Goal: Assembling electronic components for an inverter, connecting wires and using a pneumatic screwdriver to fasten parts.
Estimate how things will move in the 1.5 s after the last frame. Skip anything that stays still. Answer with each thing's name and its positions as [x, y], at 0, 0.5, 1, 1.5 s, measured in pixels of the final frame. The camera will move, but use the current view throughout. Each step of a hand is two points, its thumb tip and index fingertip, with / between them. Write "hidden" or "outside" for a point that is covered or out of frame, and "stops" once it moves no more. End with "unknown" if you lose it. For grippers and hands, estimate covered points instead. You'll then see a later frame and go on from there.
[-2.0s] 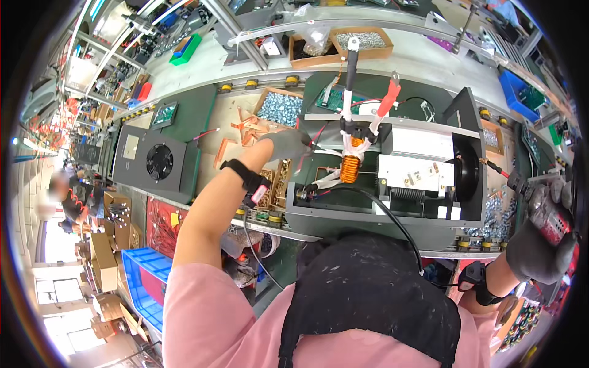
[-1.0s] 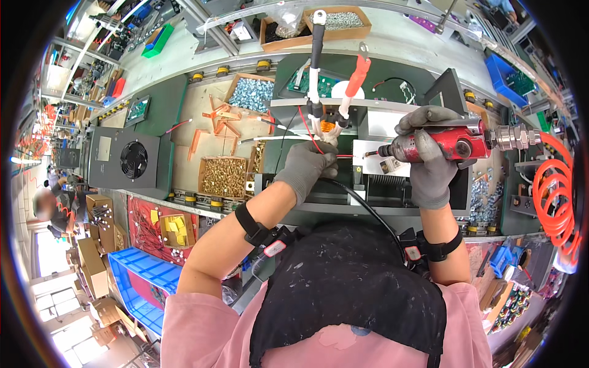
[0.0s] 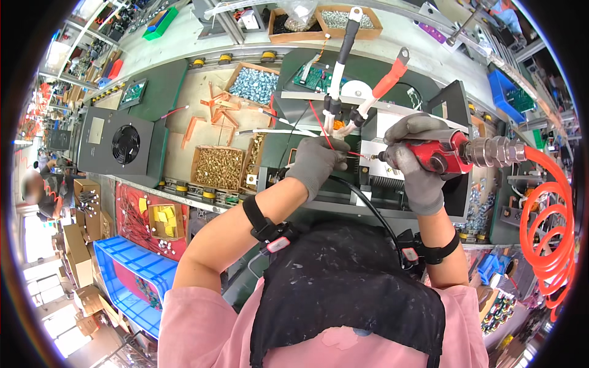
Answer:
red pneumatic screwdriver: [434, 155] [433, 149] [426, 153] [419, 145]
left hand: [343, 153]/[346, 148] [343, 155]/[346, 150] [343, 155]/[346, 150] [327, 149]/[332, 142]
right hand: [395, 148]/[409, 129] [405, 144]/[419, 123] [385, 149]/[395, 135] [384, 150]/[392, 132]

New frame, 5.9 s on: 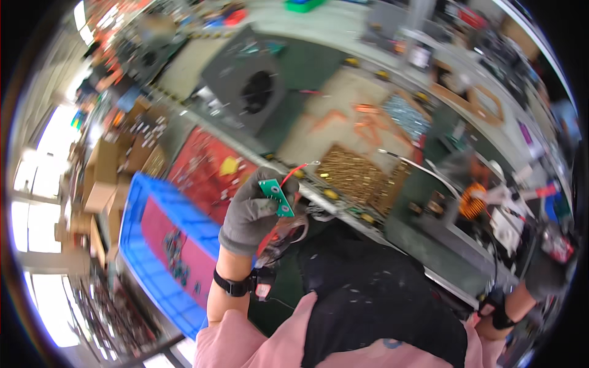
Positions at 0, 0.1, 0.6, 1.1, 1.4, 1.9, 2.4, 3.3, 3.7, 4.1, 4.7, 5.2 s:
red pneumatic screwdriver: [556, 245] [556, 271] [557, 290] [552, 256] [550, 253] [547, 251] [546, 249] [544, 251] [543, 249] [547, 256] [547, 273] [544, 271]
small green circuit board with red lead: [276, 198] [387, 204] [522, 249] [513, 245] [512, 248] [510, 248] [508, 248] [511, 234] [520, 223] stops
left hand: [274, 207]/[275, 183] [370, 214]/[372, 185] [511, 251]/[517, 242] [499, 251]/[505, 239] [499, 253]/[506, 241] [496, 255]/[502, 245] [498, 252]/[501, 240] [498, 241]/[502, 239] [502, 239]/[505, 229] [394, 204]/[395, 201] [394, 206]/[396, 203] [392, 194]/[392, 188]

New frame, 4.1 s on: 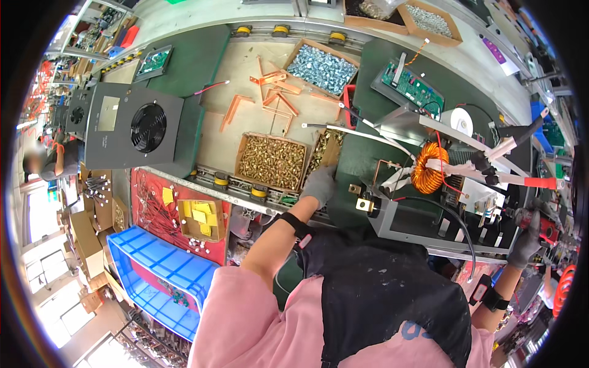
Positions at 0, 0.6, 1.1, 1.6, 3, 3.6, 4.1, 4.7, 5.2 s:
red pneumatic screwdriver: [541, 225] [543, 230] [539, 233] [550, 256] [556, 276] [547, 250] stops
small green circuit board with red lead: [483, 201] [483, 201] [483, 201] [483, 201] hidden [503, 210] [505, 211] [507, 216] [507, 216]
thick white cable with red sleeve: [532, 181] [532, 181] [532, 181] [532, 181] [532, 181] [532, 181] [532, 181] [542, 170] [527, 138]
brass screw: hidden hidden hidden [381, 194] [550, 250] [536, 232] [531, 225] [531, 225] [536, 220]
left hand: [334, 177]/[335, 171] [336, 178]/[339, 172] [323, 171]/[324, 162] [374, 191]/[383, 193] [500, 226]/[495, 211] [498, 216]/[492, 215] [500, 216]/[493, 210] [543, 176]/[538, 163] [528, 147]/[523, 139]
right hand: [536, 214]/[540, 203] [539, 222]/[541, 210] [539, 226]/[543, 214] [551, 256]/[559, 239] unknown

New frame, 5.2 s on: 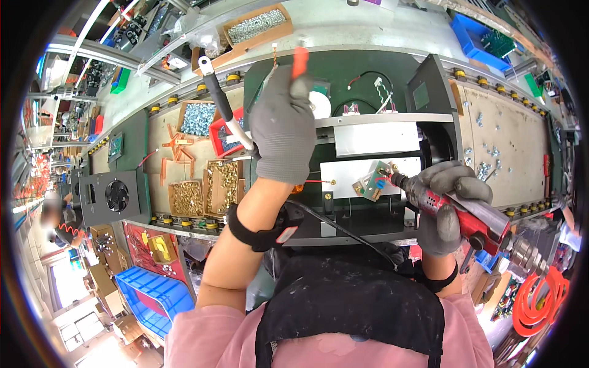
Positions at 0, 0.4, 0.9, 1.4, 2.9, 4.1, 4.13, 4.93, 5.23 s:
red pneumatic screwdriver: [456, 213] [449, 203] [405, 215] [401, 224] [389, 184] [385, 315] [383, 317] [442, 277] [469, 259]
thick white cable with red sleeve: [299, 69] [357, 165] [331, 173] [324, 174] [337, 166] hidden hidden [307, 171] [307, 171]
brass screw: [382, 172] [370, 159] [328, 165] [326, 172] hidden hidden hidden hidden hidden
brass screw: hidden hidden hidden hidden hidden [320, 168] [320, 170] [301, 194] [329, 172]
left hand: [301, 80]/[297, 76] [352, 169]/[343, 175] [328, 176]/[325, 175] [321, 177]/[317, 190] [326, 162]/[326, 156] [318, 150]/[330, 158] [318, 151]/[329, 160] [318, 145]/[315, 97] [323, 135]/[314, 110]
right hand: [444, 210]/[460, 185] [431, 208]/[453, 186] [404, 242]/[433, 199] [411, 241]/[432, 207] [367, 170]/[389, 137] [395, 334]/[448, 287] [391, 336]/[444, 289] [457, 305]/[504, 232] [488, 289]/[533, 220]

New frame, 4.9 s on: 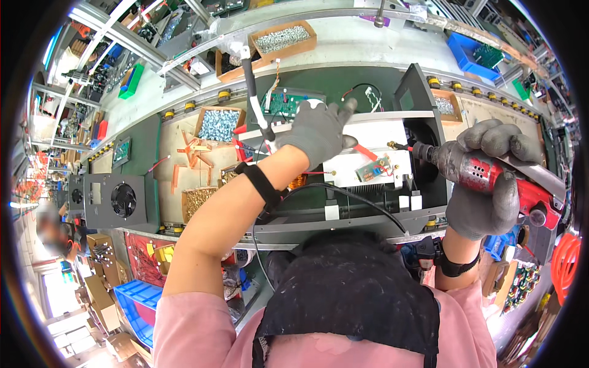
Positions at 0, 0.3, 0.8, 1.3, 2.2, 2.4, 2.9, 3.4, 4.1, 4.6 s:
red pneumatic screwdriver: [492, 177] [501, 170] [499, 178] [487, 161] [446, 163] [439, 163] [430, 152] [428, 163] [440, 172] [438, 166]
thick white cable with black sleeve: [251, 87] [251, 87] [252, 86] [362, 157] [371, 165] [371, 164] [373, 162] [378, 163] [386, 164] [384, 161]
brass screw: [392, 144] [405, 132] [401, 146] [405, 142] [376, 156] [373, 156] [362, 166] hidden hidden hidden
left hand: [352, 142]/[348, 101] [355, 134]/[345, 113] [271, 89]/[252, 74] [348, 144]/[362, 151] [357, 159]/[369, 160] [358, 158]/[368, 158] [366, 155]/[371, 156] [372, 158]/[375, 157] [379, 158]/[381, 159] [377, 145]/[384, 140]
right hand: [507, 191]/[513, 138] [518, 184]/[526, 136] [522, 192]/[523, 148] [508, 172]/[507, 133] [444, 166]/[450, 138] [418, 162]/[430, 135] [401, 154]/[407, 133] [398, 168]/[403, 153] [416, 164]/[431, 147] [415, 161]/[426, 144]

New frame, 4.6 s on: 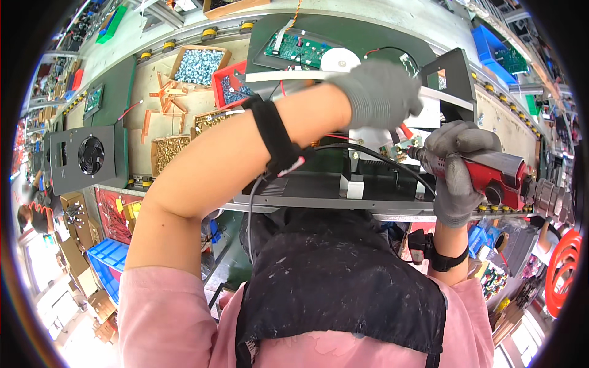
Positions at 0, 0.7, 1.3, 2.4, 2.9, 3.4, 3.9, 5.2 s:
red pneumatic screwdriver: [471, 173] [478, 175] [475, 185] [475, 192] [481, 173] [502, 168] [492, 170] [508, 208]
left hand: [390, 116]/[398, 112] [391, 122]/[427, 92] [396, 122]/[418, 114] [406, 114]/[418, 111] [385, 130]/[411, 114] [382, 128]/[413, 116] [384, 128]/[411, 116] [188, 115]/[187, 114]
right hand: [444, 156]/[466, 142] [448, 157]/[475, 136] [453, 171]/[477, 150] [450, 173]/[472, 160] [452, 158]/[473, 145] [504, 173]/[515, 138] [479, 154]/[499, 140] [535, 216]/[533, 181]

